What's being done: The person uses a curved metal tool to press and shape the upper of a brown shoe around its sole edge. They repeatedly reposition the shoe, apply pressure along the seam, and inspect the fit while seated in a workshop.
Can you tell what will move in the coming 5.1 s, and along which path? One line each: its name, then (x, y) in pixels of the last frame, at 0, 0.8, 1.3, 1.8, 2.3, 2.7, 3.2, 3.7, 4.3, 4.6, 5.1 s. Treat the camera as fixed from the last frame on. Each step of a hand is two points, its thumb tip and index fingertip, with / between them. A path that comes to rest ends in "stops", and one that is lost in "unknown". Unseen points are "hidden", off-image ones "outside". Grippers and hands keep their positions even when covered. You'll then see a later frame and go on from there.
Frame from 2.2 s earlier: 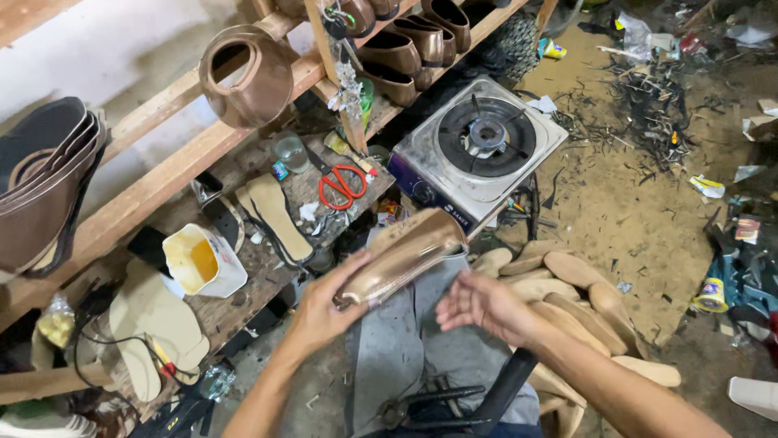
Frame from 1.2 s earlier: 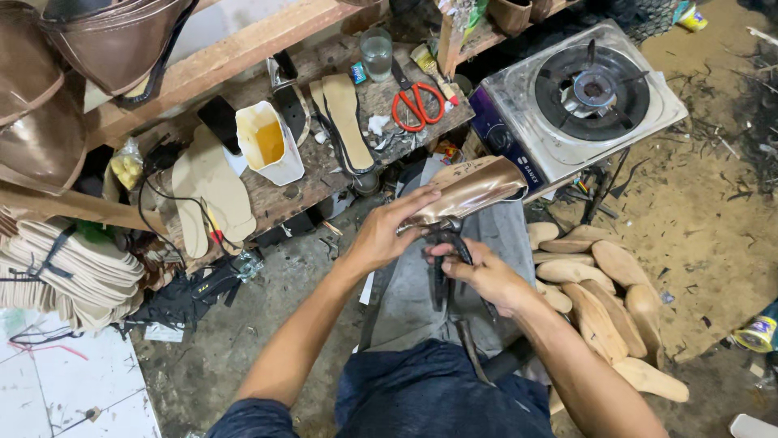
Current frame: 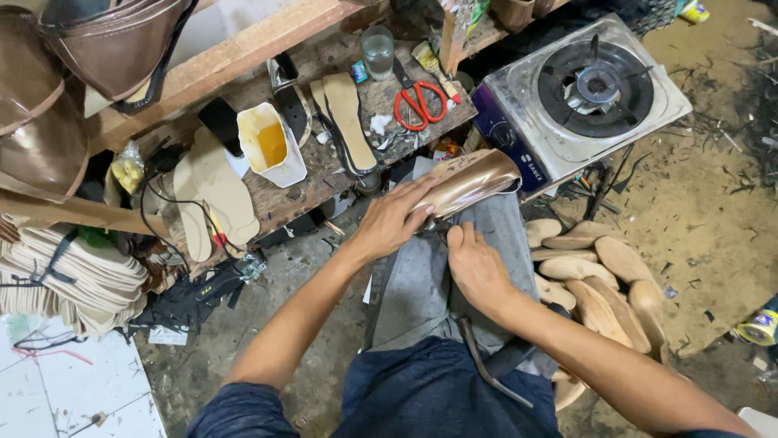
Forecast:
brown shoe on a wooden last: (466, 185) (465, 184) (470, 186) (468, 184) (481, 180) (483, 183) (485, 205) (478, 207) (488, 206) (492, 201) (496, 201)
black lasting pliers: (445, 231) (453, 231) (463, 230) (480, 217) (449, 351) stops
curved-head hammer with black handle: (501, 361) (501, 361) (501, 361) (501, 361) (501, 361) (513, 362) (686, 267) (595, 244) (520, 241) (496, 246) (475, 255)
left hand: (427, 211)/(433, 178) (437, 211)/(442, 175) (447, 206)/(453, 169) (452, 208)/(459, 168) (482, 192)/(481, 152) (490, 196)/(488, 155) (451, 228)/(456, 191) (444, 230)/(448, 195) (449, 232)/(457, 198) stops
right hand: (460, 252)/(459, 241) (464, 247)/(468, 239) (461, 252)/(470, 245) (497, 240)/(495, 227) (474, 344)/(464, 311) (523, 361)/(503, 345) (633, 284)/(652, 252) (556, 240)/(562, 232) (519, 263)/(524, 252) (499, 265)/(509, 250) (482, 272)/(495, 250)

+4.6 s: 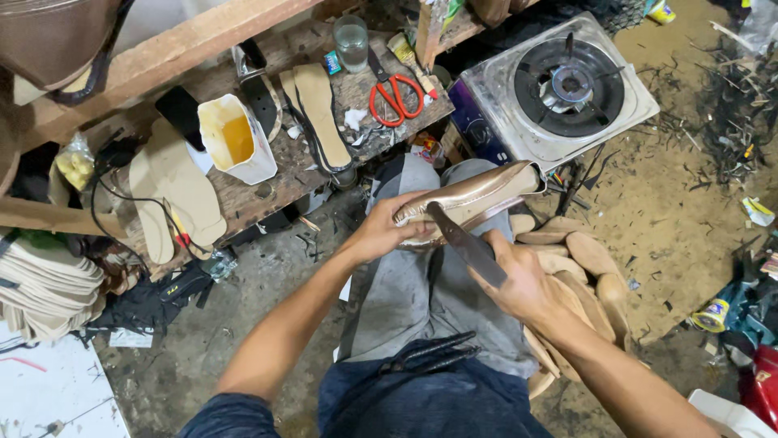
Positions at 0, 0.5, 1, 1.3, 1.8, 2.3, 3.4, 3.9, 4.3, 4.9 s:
brown shoe on a wooden last: (468, 200) (472, 200) (467, 202) (470, 204) (458, 183) (459, 183) (457, 182) (477, 202) (456, 241) (453, 250)
curved-head hammer with black handle: (472, 247) (450, 256) (485, 250) (519, 294) (523, 251) (463, 231) (517, 283) (481, 347) stops
left hand: (425, 232)/(435, 195) (426, 230)/(434, 194) (429, 230)/(434, 195) (429, 232)/(434, 199) (415, 218)/(425, 171) (415, 219)/(428, 175) (428, 226)/(438, 156) (476, 238)/(489, 167) (462, 218)/(450, 193) (449, 226)/(442, 228)
right hand: (474, 265)/(484, 250) (457, 272)/(470, 250) (479, 259)/(490, 250) (474, 271)/(485, 257) (491, 262)/(493, 257) (451, 252)/(460, 243) (513, 296)/(508, 278) (528, 222)/(554, 188) (464, 218)/(470, 184) (455, 233)/(464, 201)

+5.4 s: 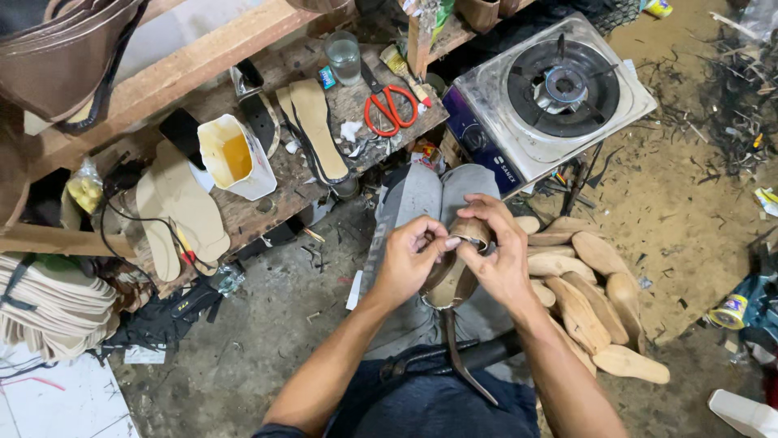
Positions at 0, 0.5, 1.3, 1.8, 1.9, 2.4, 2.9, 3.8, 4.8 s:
brown shoe on a wooden last: (456, 259) (458, 251) (617, 77) (610, 72) (601, 68) (534, 147) (451, 226) (444, 209) (432, 225)
left hand: (454, 242)/(446, 239) (466, 263)/(458, 200) (429, 239)/(434, 210) (428, 238)/(432, 210) (429, 237)/(433, 210) (441, 211)/(430, 179) (468, 210)/(434, 143) (465, 225)/(473, 167) (471, 240)/(478, 199)
right hand: (464, 242)/(467, 211) (466, 232)/(477, 192) (581, 105)/(643, 90) (582, 83)/(620, 92) (577, 112)/(641, 68) (572, 155)/(520, 151) (479, 204)/(483, 163) (521, 195)/(495, 176) (502, 210)/(483, 192)

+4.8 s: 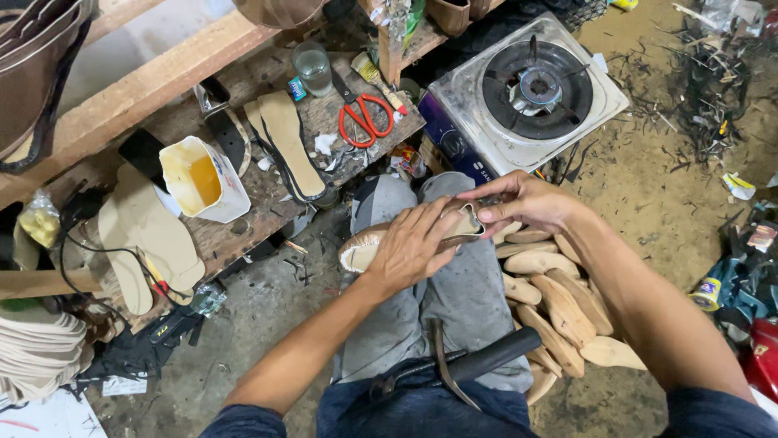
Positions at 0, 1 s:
brown shoe on a wooden last: (413, 237) (529, 205)
left hand: (454, 251)/(458, 210) (487, 227)/(448, 166)
right hand: (483, 218)/(463, 200) (579, 211)/(511, 198)

